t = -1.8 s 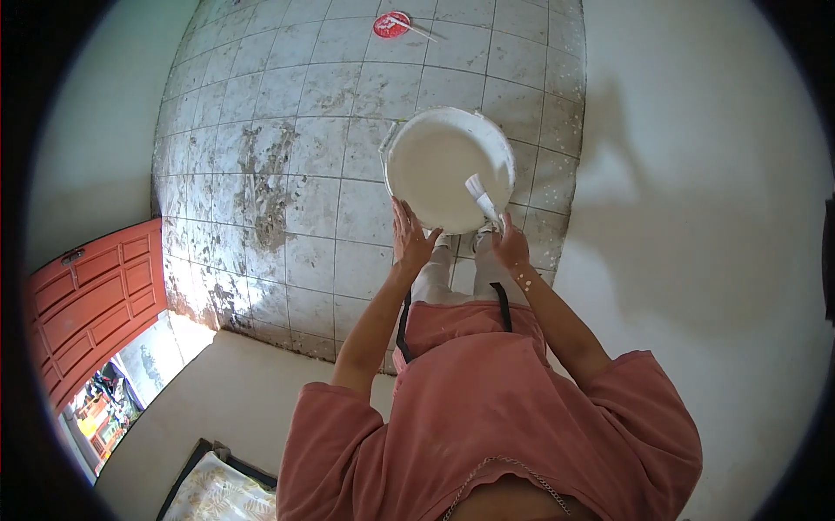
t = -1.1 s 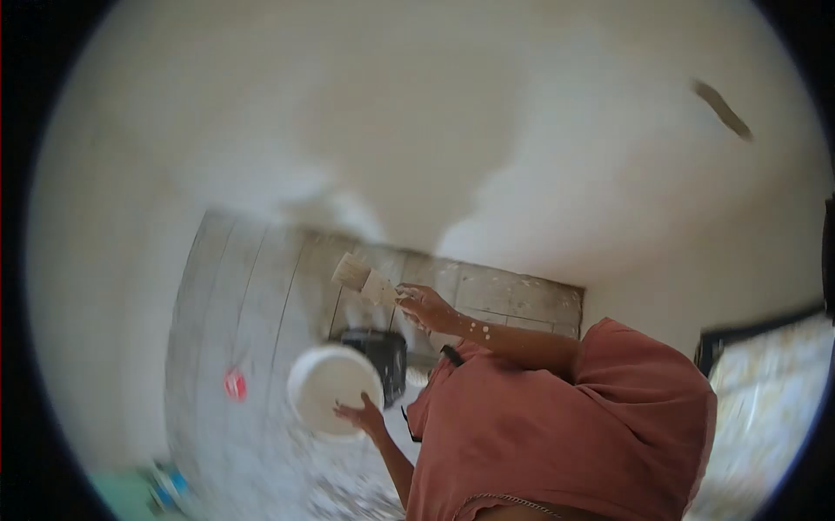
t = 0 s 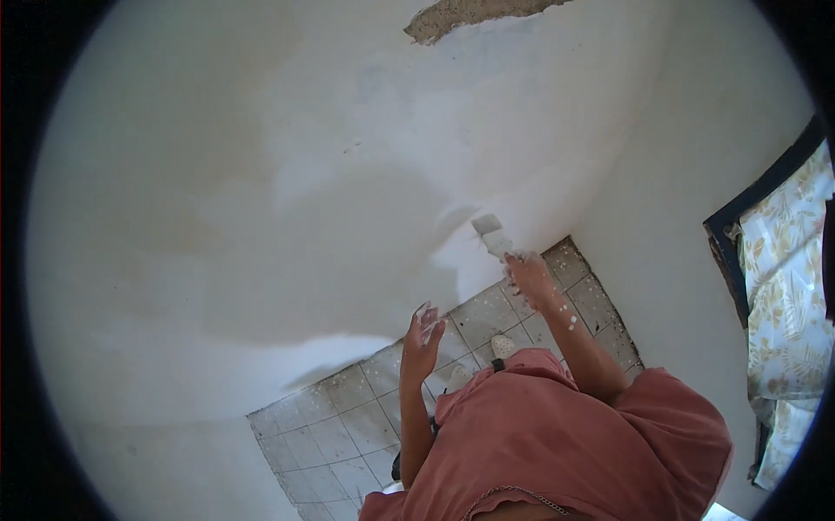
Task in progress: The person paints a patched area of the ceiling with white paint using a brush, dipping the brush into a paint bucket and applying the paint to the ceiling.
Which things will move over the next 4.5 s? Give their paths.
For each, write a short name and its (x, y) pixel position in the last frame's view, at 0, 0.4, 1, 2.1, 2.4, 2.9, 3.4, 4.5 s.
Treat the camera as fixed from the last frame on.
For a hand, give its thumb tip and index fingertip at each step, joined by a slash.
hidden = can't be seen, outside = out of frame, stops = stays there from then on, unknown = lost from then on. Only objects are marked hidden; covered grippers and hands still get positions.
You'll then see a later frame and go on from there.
white paint-covered paintbrush: (494, 240) (467, 162) (459, 211) (453, 253) (391, 147) (367, 160) (358, 178) (409, 294)
left hand: (441, 321)/(429, 304) (450, 316)/(440, 299) (447, 321)/(441, 305) (409, 311)/(403, 295) (419, 313)/(413, 296) (424, 318)/(418, 301) (403, 325)/(398, 310) (402, 345)/(400, 326)
right hand: (503, 245)/(504, 257) (487, 193)/(483, 207) (475, 228)/(477, 247) (463, 257)/(462, 272) (421, 188)/(420, 214) (392, 207)/(394, 235) (383, 222)/(387, 246) (410, 292)/(414, 306)

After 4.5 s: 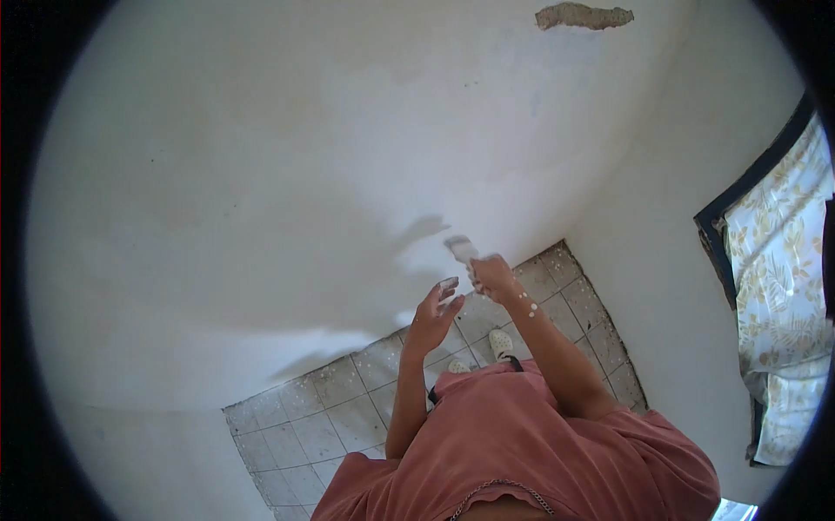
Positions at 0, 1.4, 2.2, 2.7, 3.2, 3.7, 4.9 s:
white paint-covered paintbrush: (465, 253) (534, 136) (521, 247) (481, 336) (421, 472) (410, 501) (431, 483)
left hand: (462, 299)/(454, 284) (493, 245)/(484, 235) (513, 257)/(500, 251) (489, 428)/(468, 432) (462, 487)/(457, 510) (467, 485)/(472, 514) (476, 497)/(473, 509)
right hand: (467, 249)/(468, 265) (548, 165)/(545, 180) (531, 256)/(534, 266) (499, 331)/(505, 336) (431, 460)/(439, 459) (410, 490)/(415, 488) (437, 473)/(426, 468)

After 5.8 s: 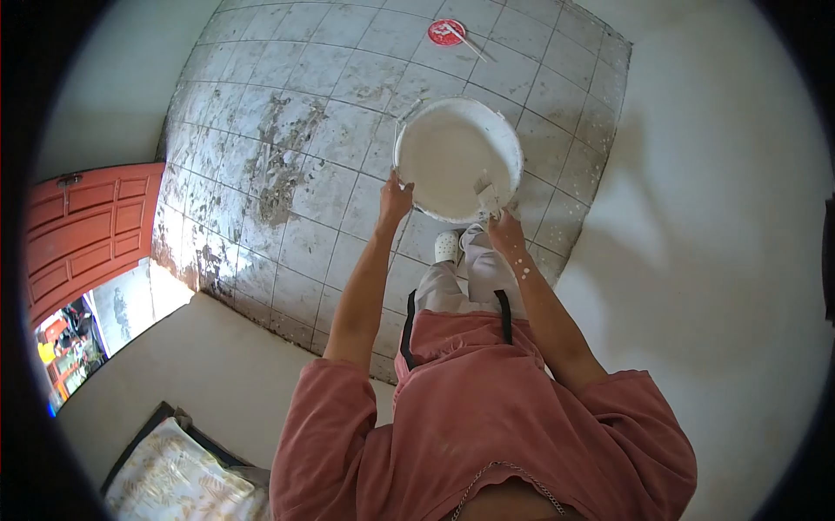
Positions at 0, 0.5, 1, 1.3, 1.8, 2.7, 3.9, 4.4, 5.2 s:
white paint-covered paintbrush: (488, 197) (469, 162) (475, 159) (473, 165) (482, 162) (655, 379) (665, 446) (681, 455) (696, 496)
left hand: (411, 184)/(400, 170) (402, 166)/(379, 151) (441, 196)/(415, 172) (437, 205)/(418, 177) (441, 205)/(421, 174) (665, 343)/(695, 327) (691, 408)/(707, 408) (680, 404)/(693, 402) (673, 408)/(686, 408)
right hand: (492, 216)/(500, 210) (482, 186)/(487, 175) (497, 186)/(499, 171) (495, 195)/(496, 179) (498, 190)/(502, 176) (638, 386)/(633, 375) (658, 444)/(655, 435) (673, 454)/(667, 446) (687, 496)/(683, 487)

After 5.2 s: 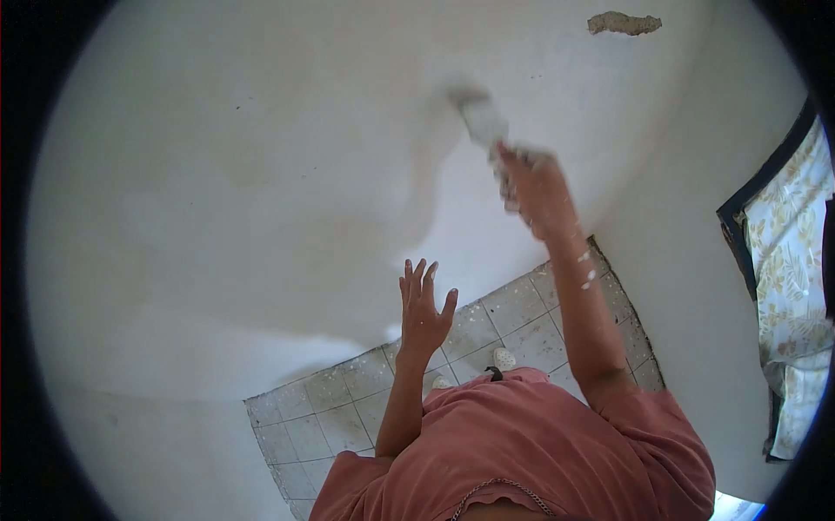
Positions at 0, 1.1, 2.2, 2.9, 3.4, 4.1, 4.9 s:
white paint-covered paintbrush: (483, 122) (424, 124) (419, 219) (410, 238) (396, 237) (321, 192) (343, 218)
right hand: (502, 147)/(501, 177) (449, 155)/(444, 183) (427, 237)/(432, 257) (419, 250)/(420, 263) (407, 248)/(404, 258) (339, 219)/(342, 244) (357, 237)/(357, 256)

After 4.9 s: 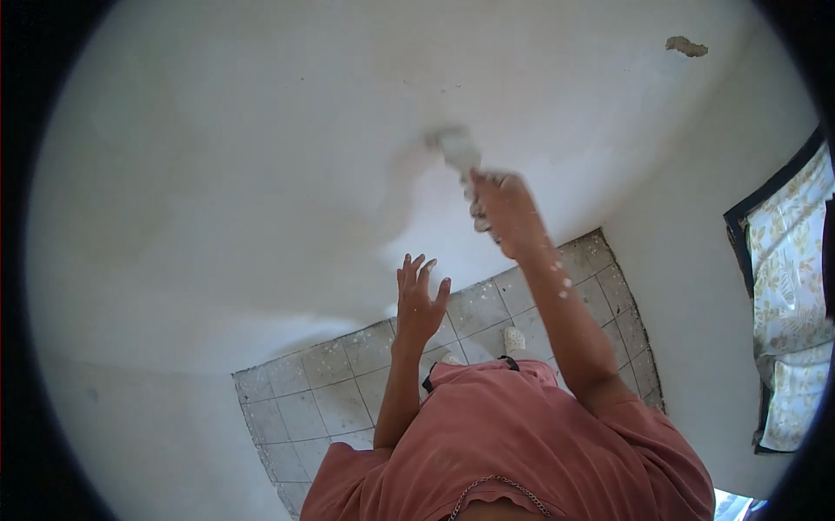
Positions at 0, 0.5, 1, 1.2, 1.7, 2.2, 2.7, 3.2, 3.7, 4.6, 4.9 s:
white paint-covered paintbrush: (461, 152) (520, 123) (546, 112) (524, 106) (521, 117) (539, 245) (547, 264) (557, 298) (411, 435) outside outside
left hand: (446, 282)/(432, 263) (429, 270)/(415, 253) (454, 261)/(442, 243) (472, 264)/(461, 245) (475, 264)/(463, 246) (476, 275)/(458, 261) (500, 305)/(480, 300) (599, 404)/(581, 424) (507, 516)/outside (543, 514)/(551, 514) (549, 515)/(554, 515)
right hand: (473, 174)/(469, 195) (533, 152)/(521, 170) (555, 135)/(547, 157) (530, 138)/(524, 160) (531, 149)/(524, 172) (549, 259)/(543, 271) (562, 270)/(560, 280) (575, 287)/(572, 297) (429, 426)/(435, 423) outside outside

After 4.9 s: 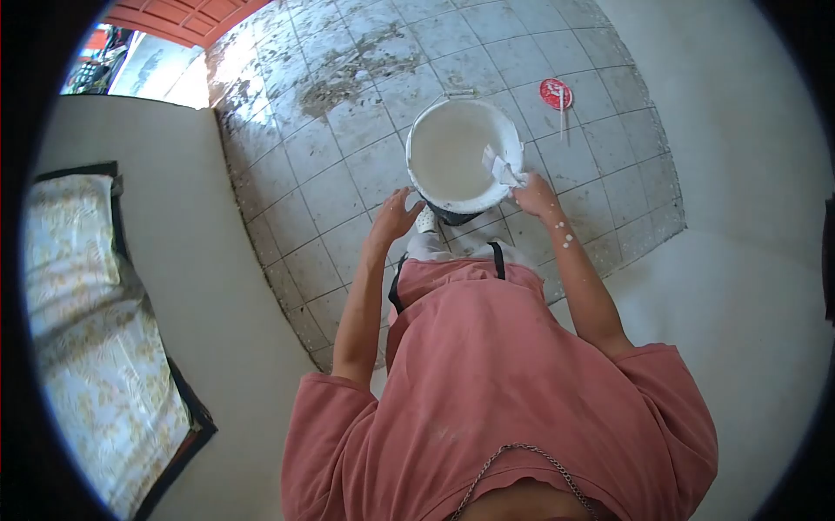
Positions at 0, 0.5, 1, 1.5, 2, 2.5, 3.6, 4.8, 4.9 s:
white paint-covered paintbrush: (502, 171) (477, 148) (456, 184) (452, 129) (486, 165) (492, 183) (498, 177) (525, 206) (546, 229)
left hand: (424, 203)/(412, 189) (429, 194)/(409, 172) stops
right hand: (512, 189)/(516, 184) (483, 156)/(488, 154) (473, 186)/(472, 185) (470, 133)/(470, 135) (499, 177)/(501, 177) (508, 211)/(512, 194) (510, 202)/(516, 192) (527, 223)/(510, 224) (538, 250)/(520, 246)

